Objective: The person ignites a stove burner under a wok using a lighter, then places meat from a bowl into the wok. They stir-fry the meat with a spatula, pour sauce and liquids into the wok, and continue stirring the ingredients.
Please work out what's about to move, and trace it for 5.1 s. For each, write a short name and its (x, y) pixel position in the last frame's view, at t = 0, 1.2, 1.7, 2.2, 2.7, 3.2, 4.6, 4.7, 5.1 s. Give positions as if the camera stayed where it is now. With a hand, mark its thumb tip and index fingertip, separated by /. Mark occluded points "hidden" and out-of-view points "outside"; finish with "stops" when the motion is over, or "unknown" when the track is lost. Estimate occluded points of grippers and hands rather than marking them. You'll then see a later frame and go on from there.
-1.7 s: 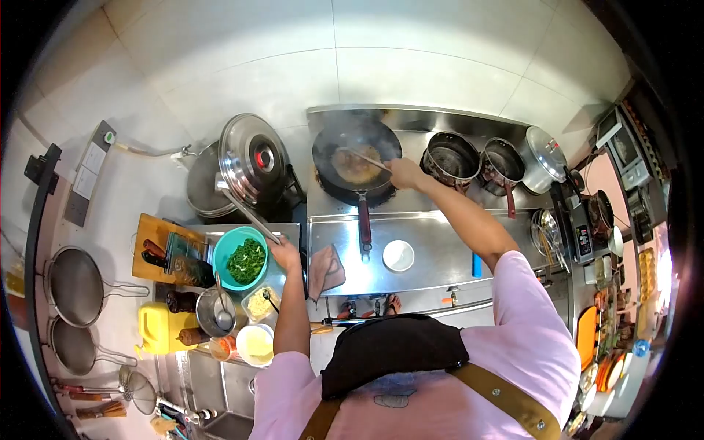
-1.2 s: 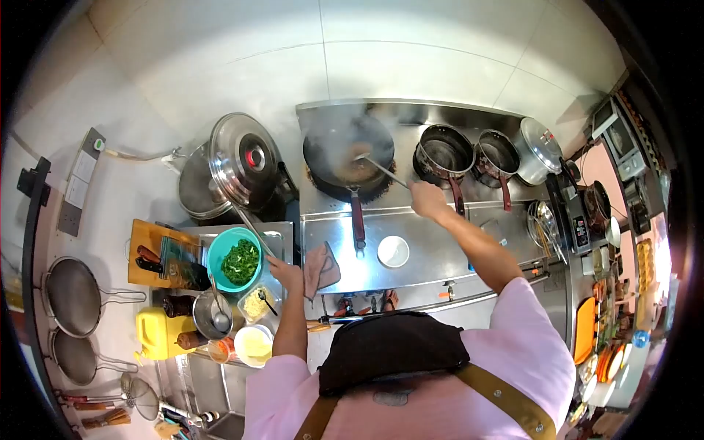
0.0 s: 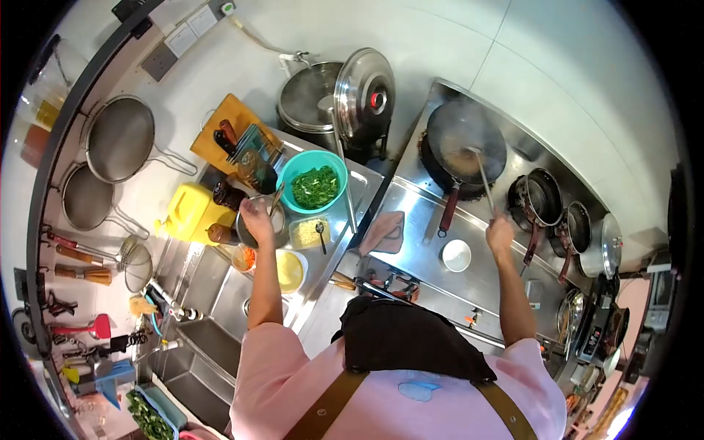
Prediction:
long metal spatula: (483, 178) (505, 197) (508, 180) (497, 178) (486, 187) stops
clear soy sauce bottle with yellow cap: (257, 173) (393, 172) (467, 100) (458, 90) (379, 136) (250, 153) (263, 166) stops
dark oyster sauce bottle with red label: (229, 196) (229, 196) (229, 196) (229, 196) (229, 196) (229, 196) (338, 179) (369, 175) (451, 119)
left hand: (261, 199)/(248, 198) (390, 156)/(398, 156) (498, 103)/(488, 91) (490, 92)/(478, 81) (394, 127)/(374, 118) (259, 156)/(242, 150) (328, 172)/(335, 157) (374, 166)/(372, 155) (478, 117)/(467, 103)
right hand: (493, 221)/(496, 206) (471, 184)/(464, 182) (502, 220)/(505, 206) (501, 216)/(502, 208) (447, 172)/(426, 170) (471, 220)/(464, 212) (408, 179)/(391, 186) (436, 185)/(419, 187) (492, 217)/(495, 209)

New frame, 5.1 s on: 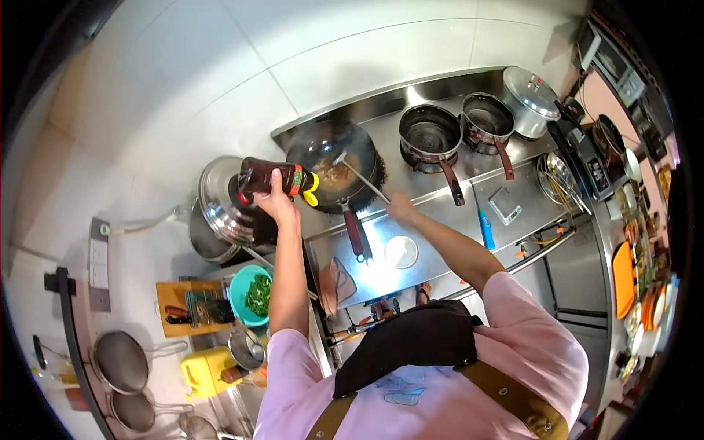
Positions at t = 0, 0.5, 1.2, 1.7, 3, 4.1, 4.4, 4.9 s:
long metal spatula: (365, 180) (369, 163) (345, 196) (353, 183) (310, 313) (314, 323) (326, 316) (342, 185)
dark oyster sauce bottle with red label: (277, 179) (279, 133) (244, 270) (197, 348) (212, 343) stops
left hand: (277, 171)/(263, 168) (285, 120)/(272, 120) (229, 275)/(219, 274) (191, 344)/(185, 348) (289, 333)/(293, 331) (301, 333)/(302, 336) (299, 334)/(301, 336) (306, 349)/(313, 347)
right hand: (389, 205)/(386, 195) (398, 193)/(391, 182) (295, 244)/(291, 240) (381, 210)/(378, 186) (360, 310)/(352, 303) (355, 316)/(349, 314) (367, 307)/(362, 308) (393, 217)/(388, 203)

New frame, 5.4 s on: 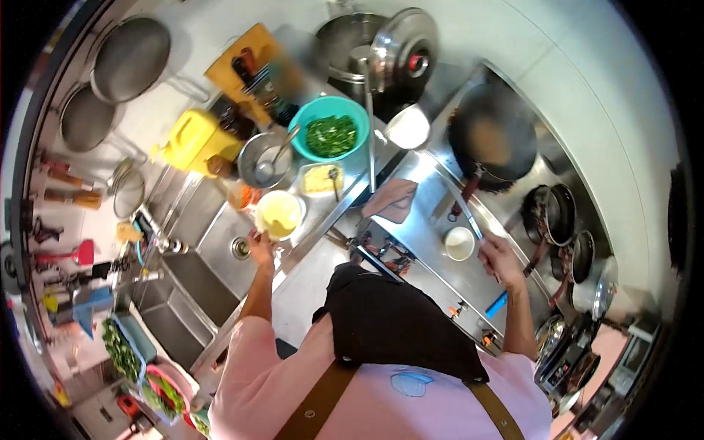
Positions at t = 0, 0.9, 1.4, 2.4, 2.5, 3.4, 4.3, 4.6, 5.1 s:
long metal spatula: (451, 189) (348, 243) (369, 240) (528, 187) (523, 190) (525, 179) (513, 183) (522, 188) (555, 176)
left hand: (265, 231)/(259, 229) (284, 243)/(274, 240) (280, 242)/(271, 241) (322, 240)/(324, 240) (338, 231)/(341, 232) (358, 221)/(359, 220) (357, 225)/(357, 223) (367, 225)/(368, 220) (375, 218)/(376, 217)
right hand: (482, 242)/(476, 231) (387, 264)/(377, 250) (413, 266)/(401, 257) (521, 253)/(525, 239) (518, 242)/(526, 227) (526, 204)/(523, 209) (525, 211)/(522, 217) (536, 215)/(532, 214) (559, 220)/(565, 219)

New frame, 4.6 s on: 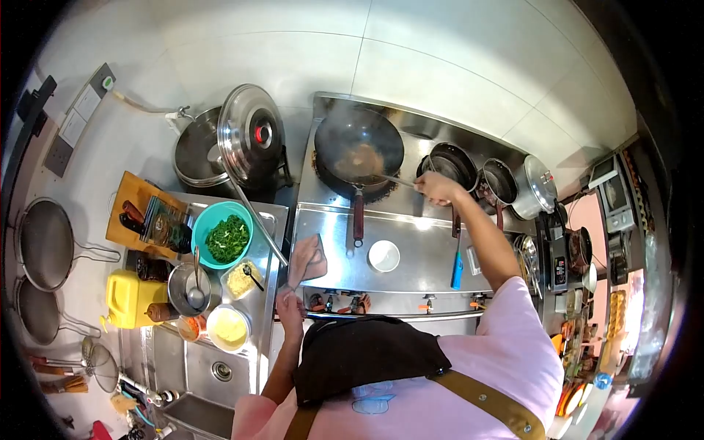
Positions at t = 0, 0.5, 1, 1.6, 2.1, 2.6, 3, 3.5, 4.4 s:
long metal spatula: (396, 179) (413, 150) (397, 176) (456, 209) (576, 336) (590, 326) (598, 320) (595, 314) (596, 322)
left hand: (293, 295)/(292, 290) (296, 285)/(296, 284) (318, 280)/(319, 278) (385, 303)/(385, 297) (486, 345)/(485, 340) (538, 324)/(537, 321) (557, 302)/(555, 300) (561, 305)/(560, 303) (559, 308)/(557, 307)
right hand: (422, 190)/(418, 192) (440, 180)/(445, 174) (411, 216)/(413, 198) (460, 254)/(454, 242) (562, 361)/(562, 352) (584, 341)/(582, 341) (596, 336)/(593, 334) (591, 326)/(590, 326) (593, 334)/(591, 332)

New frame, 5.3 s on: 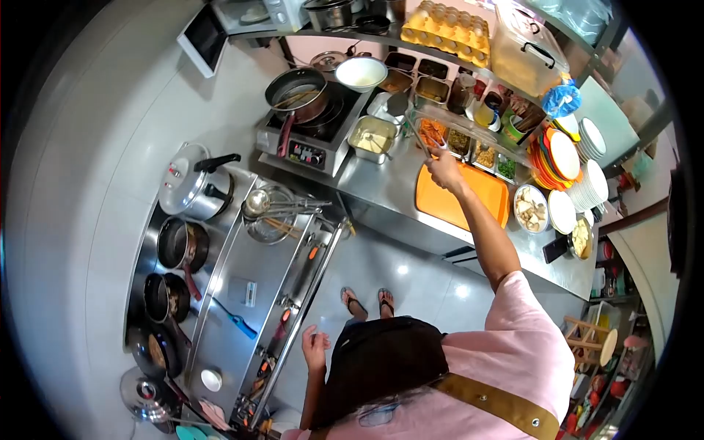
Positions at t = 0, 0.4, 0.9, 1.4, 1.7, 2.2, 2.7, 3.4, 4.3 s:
long metal spatula: (417, 134) (324, 201) (152, 373) (148, 364) (139, 354) (146, 363) (151, 374) (152, 382) (150, 384)
long steel ladle: (176, 420) (176, 420) (176, 420) (176, 420) (176, 420) (176, 420) (176, 420) (161, 427) outside
left hand: (320, 333)/(316, 327) (297, 381)/(293, 376) outside outside outside outside/(228, 438) (200, 429)/(196, 431) (164, 425)/(163, 425) outside
right hand: (429, 162)/(424, 153) (379, 246)/(373, 220) (168, 384)/(165, 373) (152, 366)/(154, 365) (142, 354)/(144, 351) (157, 362)/(150, 361) (167, 377)/(159, 371) (170, 387)/(161, 378) (160, 390)/(162, 391)

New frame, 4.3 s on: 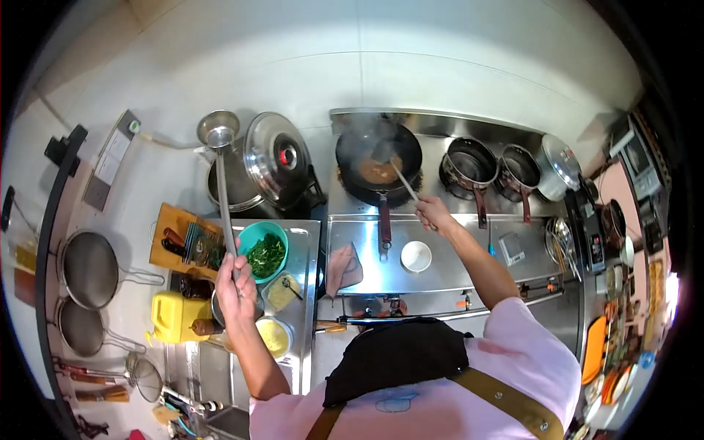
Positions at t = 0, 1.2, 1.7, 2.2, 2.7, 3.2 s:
long metal spatula: (405, 183) (421, 180) (421, 182) (436, 200) (453, 192) (453, 191)
long steel ladle: (224, 203) (361, 188) (262, 188) (279, 211) (290, 223) (293, 223)
left hand: (230, 255)/(238, 242) (364, 234)/(366, 228) (283, 229)/(287, 223) (306, 233)/(299, 230) (322, 260)/(301, 248) (336, 262)/(323, 249)
right hand: (417, 205)/(413, 206) (431, 197)/(433, 199) (449, 199)/(442, 195) (461, 236)/(456, 219) (487, 212)/(490, 207) (490, 211)/(494, 195)

